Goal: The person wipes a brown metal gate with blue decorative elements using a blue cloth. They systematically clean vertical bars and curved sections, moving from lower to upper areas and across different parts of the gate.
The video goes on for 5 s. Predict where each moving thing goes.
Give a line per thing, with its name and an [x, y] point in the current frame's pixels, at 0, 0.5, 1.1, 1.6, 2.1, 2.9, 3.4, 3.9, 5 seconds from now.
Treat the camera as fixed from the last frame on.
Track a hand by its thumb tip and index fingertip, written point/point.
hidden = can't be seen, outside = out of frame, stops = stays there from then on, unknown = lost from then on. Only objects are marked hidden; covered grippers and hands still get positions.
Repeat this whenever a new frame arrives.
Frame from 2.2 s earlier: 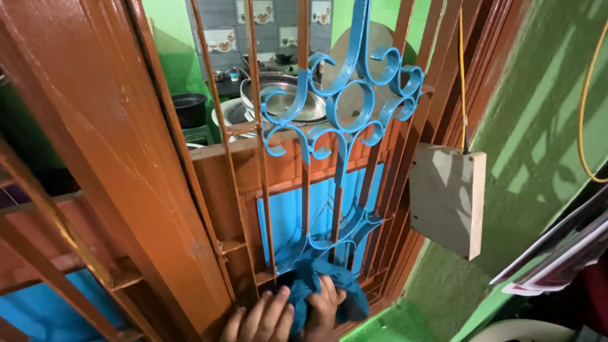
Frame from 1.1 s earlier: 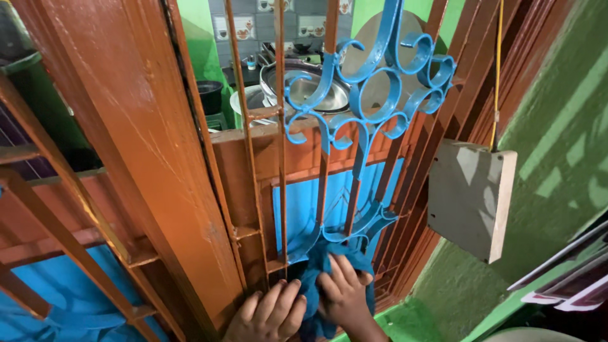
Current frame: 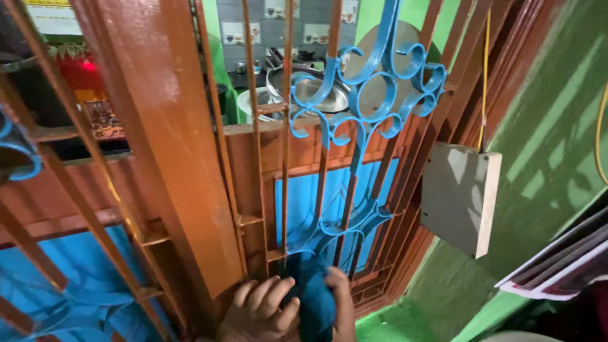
blue and black cloth: [312, 293] [363, 241] [342, 289] [371, 263] [338, 271] [316, 278] [300, 303] [285, 313] [321, 322]
left hand: [294, 299]/[294, 298] [297, 292]/[297, 283] [294, 294]/[294, 282] [293, 291]/[292, 285] [297, 292]/[292, 287] [263, 277]/[252, 281] [252, 281]/[248, 283] [255, 291]/[251, 289] [299, 338]/[299, 327]
right hand: [313, 299]/[323, 277] [372, 226]/[386, 223] [350, 283]/[359, 271] [381, 248]/[393, 243] [341, 269]/[357, 262] [315, 276]/[330, 269] [296, 303]/[314, 298] [283, 309]/[289, 299] [317, 326]/[326, 308]

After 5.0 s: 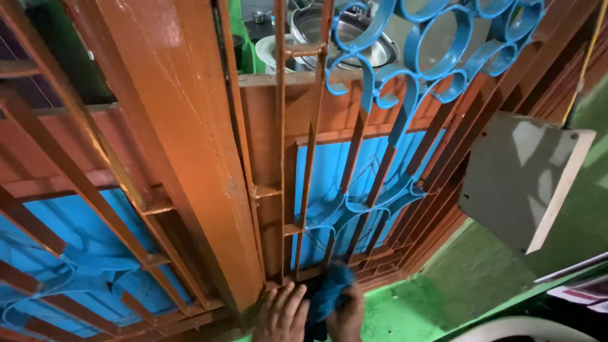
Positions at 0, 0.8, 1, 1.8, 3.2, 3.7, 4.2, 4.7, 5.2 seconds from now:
blue and black cloth: [328, 293] [355, 281] [357, 287] [367, 278] [193, 247] [155, 141] hidden hidden hidden
left hand: [304, 309]/[305, 298] [336, 306]/[327, 271] [332, 305]/[332, 271] [337, 306]/[332, 283] [145, 304]/[120, 296] [155, 267]/[31, 161] unknown
right hand: [324, 296]/[335, 279] [359, 291]/[365, 267] [366, 291]/[368, 268] [357, 294]/[370, 268] [168, 312]/[188, 254] [130, 184]/[122, 128] unknown

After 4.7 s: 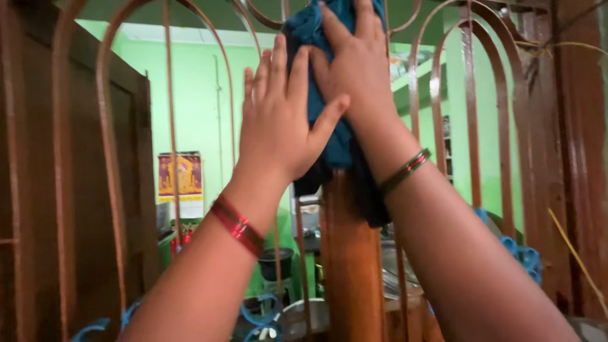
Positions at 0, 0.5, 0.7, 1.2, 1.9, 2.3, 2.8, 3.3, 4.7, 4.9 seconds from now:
blue and black cloth: [333, 105] [306, 79] [295, 69] [310, 83] [307, 183] [324, 278] [284, 188] [255, 121] [222, 163] [221, 139]
left hand: [342, 105]/[301, 46] [217, 141]/[165, 73] [211, 142]/[169, 82] [204, 153]/[170, 97] [194, 214]/[169, 164] [186, 230]/[170, 197] [190, 233]/[175, 207] [193, 233]/[178, 211] [195, 235]/[132, 207] [199, 246]/[137, 211]

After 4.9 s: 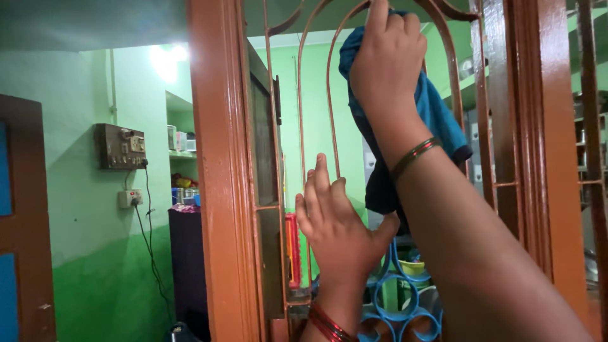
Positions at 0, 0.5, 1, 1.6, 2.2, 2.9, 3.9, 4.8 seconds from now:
blue and black cloth: [394, 119] [403, 176] [406, 272] [376, 110] [330, 151] [349, 283] hidden [334, 244]
left hand: [389, 214]/[342, 181] [382, 238]/[352, 195] [340, 249]/[335, 228] [298, 196]/[275, 174] [290, 196]/[280, 173] [273, 203]/[271, 186] [295, 207]/[287, 183] [285, 225]/[285, 211]
right hand: [375, 41]/outside [371, 101]/[374, 71] [376, 200]/[385, 180] [383, 1]/outside [330, 42]/[338, 12] [331, 201]/[335, 185] unknown

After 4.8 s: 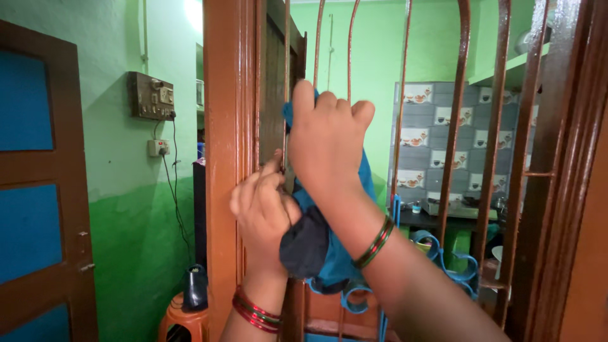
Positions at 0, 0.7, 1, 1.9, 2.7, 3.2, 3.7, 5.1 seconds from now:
blue and black cloth: [325, 214] [319, 283] [318, 272] hidden [272, 191] [266, 227] [258, 278] [273, 317]
left hand: [280, 192]/[279, 178] [281, 246]/[274, 230] [283, 252]/[277, 233] [298, 253]/[290, 244] [296, 268]/[280, 256] [296, 320]/[280, 306] outside outside
right hand: [308, 116]/[307, 103] [285, 225]/[292, 206] [284, 240]/[287, 216] unknown

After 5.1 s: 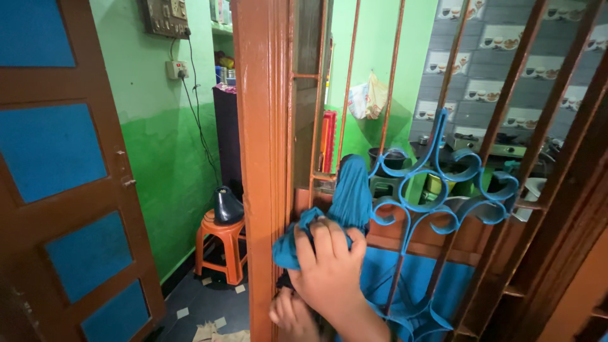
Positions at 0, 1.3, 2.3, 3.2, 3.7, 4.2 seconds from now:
blue and black cloth: [328, 223] [594, 175] [571, 166] outside outside outside
left hand: [323, 297]/[298, 286] [468, 169]/[453, 135] [462, 154]/[428, 125] [456, 160]/[424, 127] [516, 128]/[464, 70] [598, 23]/outside
right hand: [292, 253]/[299, 226] outside [519, 183]/[559, 149] [565, 197]/outside outside outside

